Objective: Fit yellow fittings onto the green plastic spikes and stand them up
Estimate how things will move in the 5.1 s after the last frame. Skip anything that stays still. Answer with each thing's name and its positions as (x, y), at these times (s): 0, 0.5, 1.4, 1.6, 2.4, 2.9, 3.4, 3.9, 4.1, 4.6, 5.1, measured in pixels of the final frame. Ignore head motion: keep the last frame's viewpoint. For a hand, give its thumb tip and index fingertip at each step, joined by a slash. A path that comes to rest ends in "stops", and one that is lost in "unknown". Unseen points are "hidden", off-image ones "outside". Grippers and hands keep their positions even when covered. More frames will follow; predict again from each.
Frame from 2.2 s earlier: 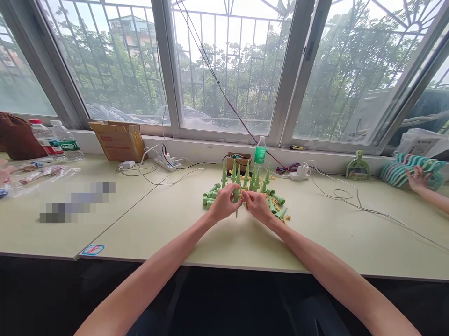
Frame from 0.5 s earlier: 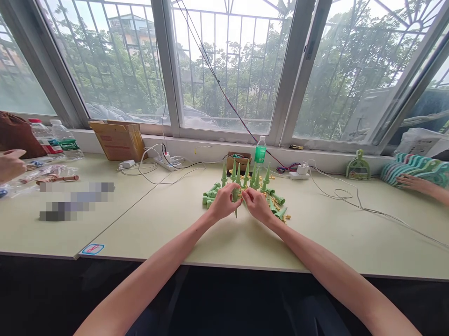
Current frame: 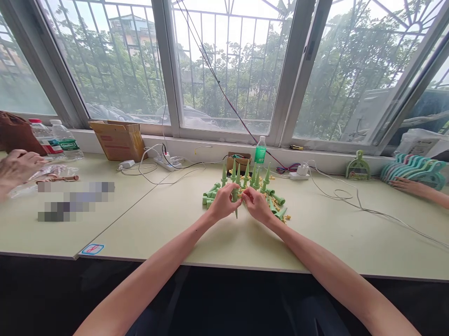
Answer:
right hand: (244, 194)/(244, 198) (243, 193)/(248, 202) (244, 193)/(245, 199) (244, 193)/(246, 199) (244, 193)/(246, 200) (243, 195)/(244, 200) (243, 194)/(245, 201) (244, 193)/(247, 202) (244, 193)/(248, 203) (245, 191)/(249, 202) (250, 187)/(256, 199)

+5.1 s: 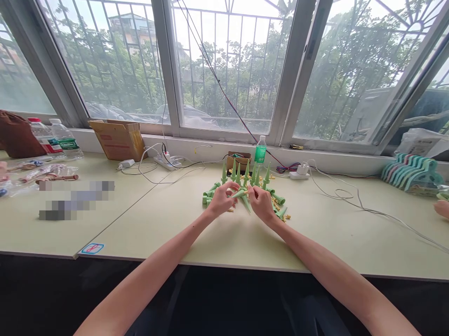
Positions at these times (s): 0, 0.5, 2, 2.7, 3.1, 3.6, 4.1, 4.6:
left hand: (240, 194)/(240, 190) (245, 197)/(246, 193) (242, 200)/(242, 204) (243, 199)/(241, 202) (243, 199)/(242, 200) (242, 197)/(243, 193) (242, 197)/(244, 197) (241, 198)/(243, 198)

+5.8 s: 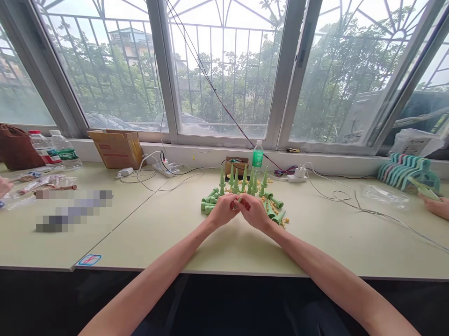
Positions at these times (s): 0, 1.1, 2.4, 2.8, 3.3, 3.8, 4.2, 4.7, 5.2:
green plastic spike: hidden hidden (213, 194) (213, 194) (213, 194) (213, 194) (215, 192) (214, 192) (206, 172)
left hand: (237, 206)/(236, 209) (241, 212)/(246, 214) (241, 211)/(245, 214) (241, 211)/(245, 214) (240, 209)/(243, 212) (215, 191)/(213, 193) (216, 192)/(212, 203) (213, 191)/(210, 202) (206, 178)/(212, 182)
right hand: (238, 202)/(238, 205) (252, 191)/(259, 198) (264, 193)/(265, 197) (258, 205)/(266, 206) (261, 216)/(268, 209) (255, 201)/(268, 202) (252, 201)/(266, 203) (251, 202)/(264, 205) (248, 203)/(260, 207)

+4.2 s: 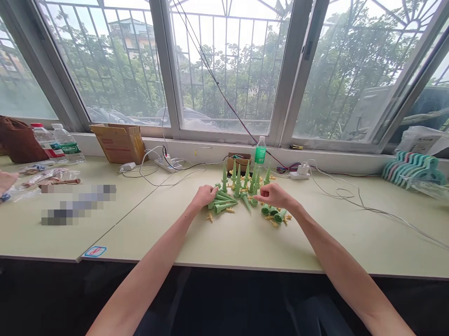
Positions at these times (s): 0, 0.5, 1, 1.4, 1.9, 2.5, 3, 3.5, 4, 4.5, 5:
green plastic spike: (217, 188) (216, 188) (209, 167) (244, 185) (242, 191) (240, 192) (222, 178) (225, 183) (226, 186) stops
small yellow fitting: (210, 217) (210, 217) (210, 217) (210, 217) (210, 217) (210, 217) (210, 217) (217, 219) (224, 222) (230, 224) (230, 225)
left hand: (218, 188)/(213, 198) (214, 186)/(212, 197) (208, 174)/(214, 178) (237, 189)/(241, 192) (239, 188)/(238, 191) (243, 192)/(244, 193) (227, 177)/(226, 186) (229, 178)/(228, 188) (231, 180)/(230, 189) (233, 181)/(230, 191) (234, 182)/(231, 191)
right hand: (254, 197)/(268, 200) (253, 198)/(265, 201) (250, 199)/(261, 203) (252, 186)/(252, 176) (248, 189)/(249, 195) (249, 188)/(246, 197) (235, 209)/(232, 210) (226, 226)/(219, 227) (217, 237)/(208, 225) (230, 219)/(229, 224) (237, 225)/(229, 227)

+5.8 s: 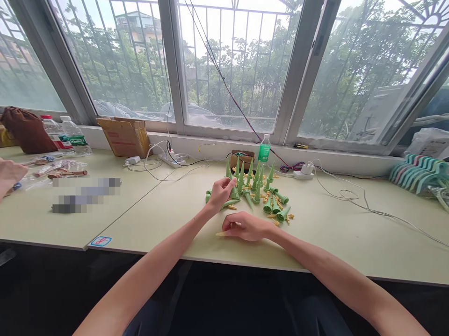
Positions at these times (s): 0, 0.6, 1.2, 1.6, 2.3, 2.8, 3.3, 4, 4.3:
small yellow fitting: (222, 233) (226, 234) (245, 189) (241, 191) (243, 194) (244, 194) stops
left hand: (238, 179)/(234, 188) (238, 179)/(234, 188) (236, 178)/(234, 187) (238, 179)/(237, 187) (240, 184)/(237, 190) (241, 186)/(236, 192) (243, 188)/(236, 193) (247, 199)/(243, 190) (248, 198)/(242, 191)
right hand: (226, 233)/(227, 235) (231, 234)/(228, 237) (246, 191)/(245, 197) (247, 193)/(246, 198) (247, 193)/(247, 200) (247, 194)/(247, 201) (247, 194)/(249, 201) (249, 191)/(252, 199) (250, 191)/(254, 199)

